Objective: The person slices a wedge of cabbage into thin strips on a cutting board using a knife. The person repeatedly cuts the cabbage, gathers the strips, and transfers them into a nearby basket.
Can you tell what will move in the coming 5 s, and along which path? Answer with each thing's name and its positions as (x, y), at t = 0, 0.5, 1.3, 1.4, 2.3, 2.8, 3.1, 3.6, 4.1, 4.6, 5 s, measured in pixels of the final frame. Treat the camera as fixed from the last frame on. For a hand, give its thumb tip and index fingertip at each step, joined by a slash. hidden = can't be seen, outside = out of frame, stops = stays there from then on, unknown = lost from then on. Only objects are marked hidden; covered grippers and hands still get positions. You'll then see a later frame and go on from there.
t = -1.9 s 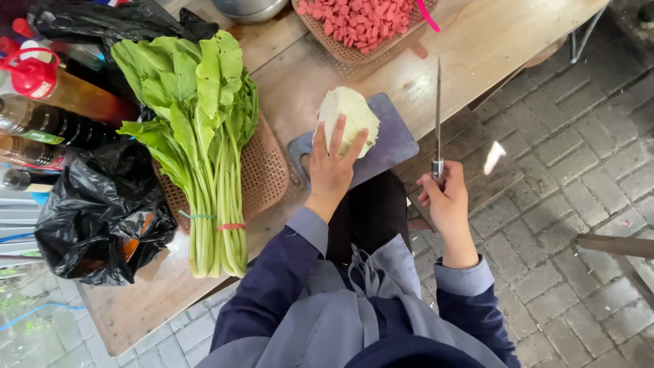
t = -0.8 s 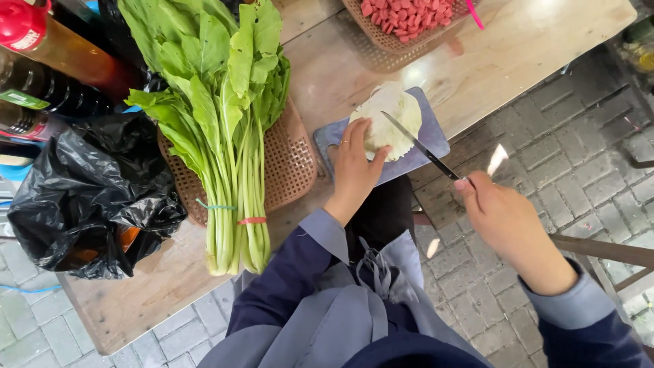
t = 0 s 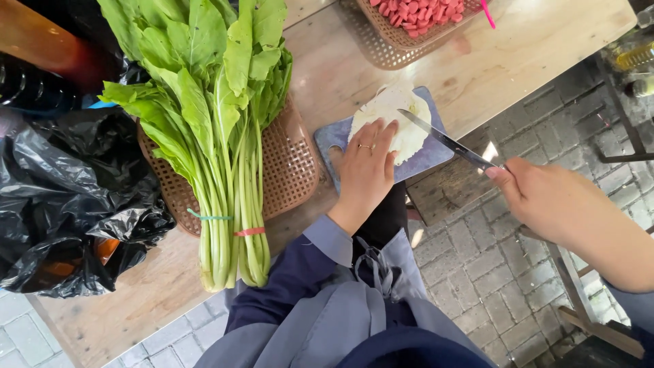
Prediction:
kitchen knife with metal handle: (462, 150) (417, 129) (416, 133) (418, 132) (409, 138) (479, 191) (504, 117) (452, 64) (473, 74) (476, 68) (463, 63)
pale cabbage wedge: (391, 125) (392, 117) (395, 116) (397, 115) (402, 113) (401, 117) (399, 118) (403, 105) (411, 113) (411, 112) (409, 101)
pale cabbage wedge: hidden hidden hidden hidden hidden hidden hidden (379, 142) (374, 148) (309, 130) (298, 143)
left hand: (390, 150)/(394, 125) (395, 148)/(395, 123) (382, 161)/(409, 114) (382, 159)/(415, 111) (378, 164)/(414, 114) (372, 160)/(414, 115) (379, 158)/(411, 109) (375, 165)/(389, 137) (363, 174)/(373, 154) (315, 167)/(293, 133) (304, 180)/(286, 123)
right hand: (492, 169)/(518, 192) (438, 135)/(454, 156) (433, 141)/(445, 158) (436, 143)/(447, 160) (417, 150)/(428, 157) (498, 211)/(517, 226) (459, 166)/(476, 172) (414, 102)/(435, 102) (435, 104)/(451, 107) (435, 99)/(453, 102) (414, 128)/(442, 102)

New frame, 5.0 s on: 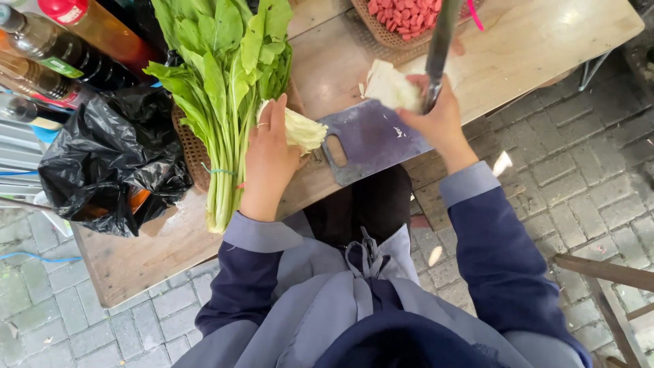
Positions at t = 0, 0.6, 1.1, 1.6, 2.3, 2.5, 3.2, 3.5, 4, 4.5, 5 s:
kitchen knife with metal handle: (438, 53) (485, 90) (457, 135) (456, 139) (426, 146) (420, 143) (399, 122) (398, 126) (427, 82) (418, 88) (421, 80)
pale cabbage wedge: (393, 89) (389, 114) (391, 115) (380, 112) (387, 120) (387, 121) (387, 124) (383, 124) stops
left hand: (297, 154)/(282, 100) (307, 123)/(279, 88) (397, 121)/(367, 73) (397, 125)/(362, 98) (389, 139)/(369, 104) stops
right hand: (398, 113)/(422, 89) (442, 126)/(451, 132) (444, 161)/(451, 173) (456, 166)/(446, 172) (443, 172)/(451, 176) (439, 167)/(451, 173) (410, 145)/(427, 155) (406, 143)/(419, 148) (434, 114)/(446, 125) (438, 110)/(441, 97) (403, 113)/(398, 87)

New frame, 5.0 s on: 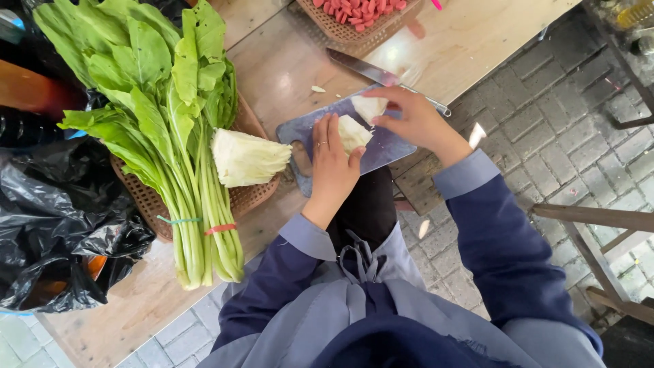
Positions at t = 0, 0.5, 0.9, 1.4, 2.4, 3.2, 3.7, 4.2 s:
kitchen knife with metal handle: (386, 79) (386, 79) (386, 79) (391, 80) (391, 160) (371, 148) (379, 136) (383, 152)
small white cabbage core piece: (369, 107) (415, 25) (350, 14) (350, 14) (350, 14) (350, 14) hidden hidden
left hand: (364, 151)/(334, 117) (361, 147)/(336, 119) (362, 146)/(337, 117) (365, 149)/(344, 117) (367, 150)/(355, 129) (368, 148)/(356, 128) (369, 149)/(355, 128) (368, 151)/(351, 131)
right hand: (373, 122)/(363, 94) (414, 38)/(425, 14) (366, 27)/outside (418, 104)/(418, 90) (413, 191)/(429, 193) (384, 169)/(399, 176) (397, 158)/(408, 171) (405, 179)/(425, 190)

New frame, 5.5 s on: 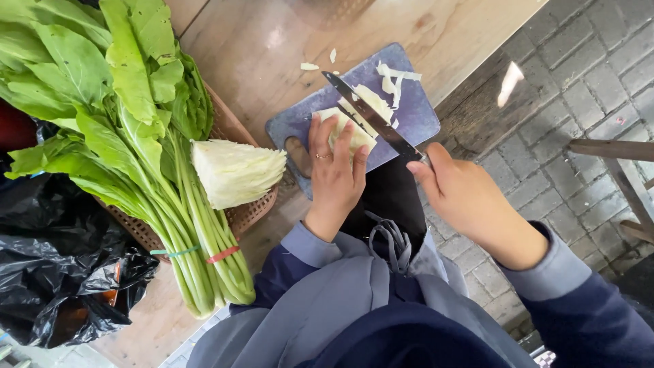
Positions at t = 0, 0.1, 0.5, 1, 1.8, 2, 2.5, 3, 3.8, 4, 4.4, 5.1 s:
kitchen knife with metal handle: (386, 131) (388, 138) (387, 152) (372, 150) (378, 148) (382, 155) (361, 146) (360, 132) (352, 144) (347, 141) (359, 134) (370, 154)
pale cabbage wedge: (349, 130) (349, 130) (355, 123) (356, 119) (357, 119) (358, 119) (355, 116) (358, 117) (356, 117) (358, 113) stops
left hand: (367, 147)/(349, 126) (364, 146)/(349, 125) (365, 146)/(346, 127) (364, 147)/(345, 128) (363, 149)/(341, 130) (364, 151)/(340, 130) (363, 149)/(340, 130) (354, 151)/(341, 131) (356, 150)/(336, 135) (358, 150)/(339, 134) (359, 153)/(340, 134) (357, 160)/(337, 140)
right hand: (414, 166)/(431, 169) (416, 174)/(438, 176) (415, 187)/(440, 193) (385, 173)/(405, 175) (404, 183)/(428, 186) (405, 188)/(431, 190) (377, 169)/(399, 170) (386, 166)/(407, 163) (372, 174)/(395, 174) (370, 169)/(392, 168) (380, 168)/(405, 163) (394, 185)/(420, 183)

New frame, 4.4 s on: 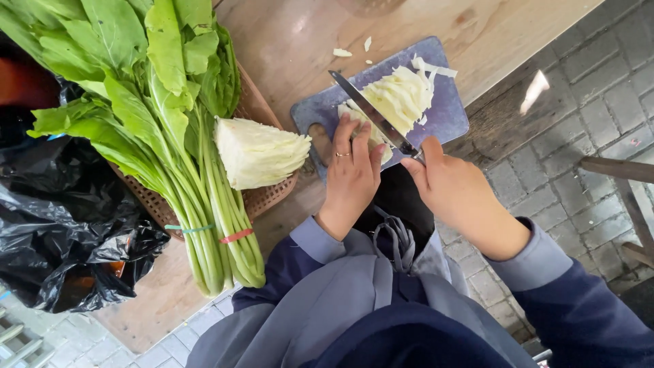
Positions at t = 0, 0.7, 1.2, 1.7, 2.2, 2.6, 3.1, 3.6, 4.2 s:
kitchen knife with metal handle: (386, 127) (394, 148) (365, 135) (374, 129) (390, 153) (378, 148) (362, 135) (392, 156) (391, 158)
left hand: (385, 146)/(367, 125) (381, 152)/(363, 131) (379, 152)/(357, 132) (380, 153)/(361, 133) (378, 158)/(355, 138) stops
right hand: (405, 163)/(429, 161) (418, 181)/(442, 182) (385, 165)/(407, 161) (393, 166)/(419, 158) (412, 187)/(433, 182) (399, 180)/(420, 178) (386, 169)/(411, 164) (413, 191)/(435, 189) (415, 189)/(432, 184)

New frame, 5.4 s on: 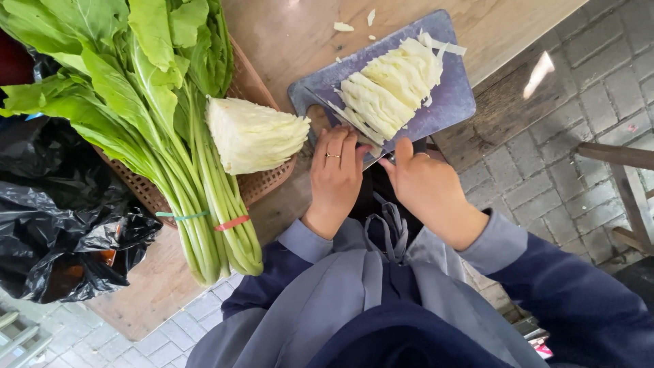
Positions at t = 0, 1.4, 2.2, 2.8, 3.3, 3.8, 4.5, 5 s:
kitchen knife with metal handle: (358, 134) outside stops
pale cabbage wedge: (390, 90) (366, 151) (355, 142) (392, 7) outside outside outside outside
left hand: (371, 144)/(352, 132) (355, 162)/(342, 126) (316, 309)/(317, 277) (114, 278)/(102, 249) (86, 258)/(78, 237) (110, 249)/(104, 231) (111, 249)/(107, 231) (138, 272)/(135, 252)
right hand: (385, 164)/(408, 162) (355, 150)/(369, 59) (360, 126)/(362, 82) outside outside outside outside unknown

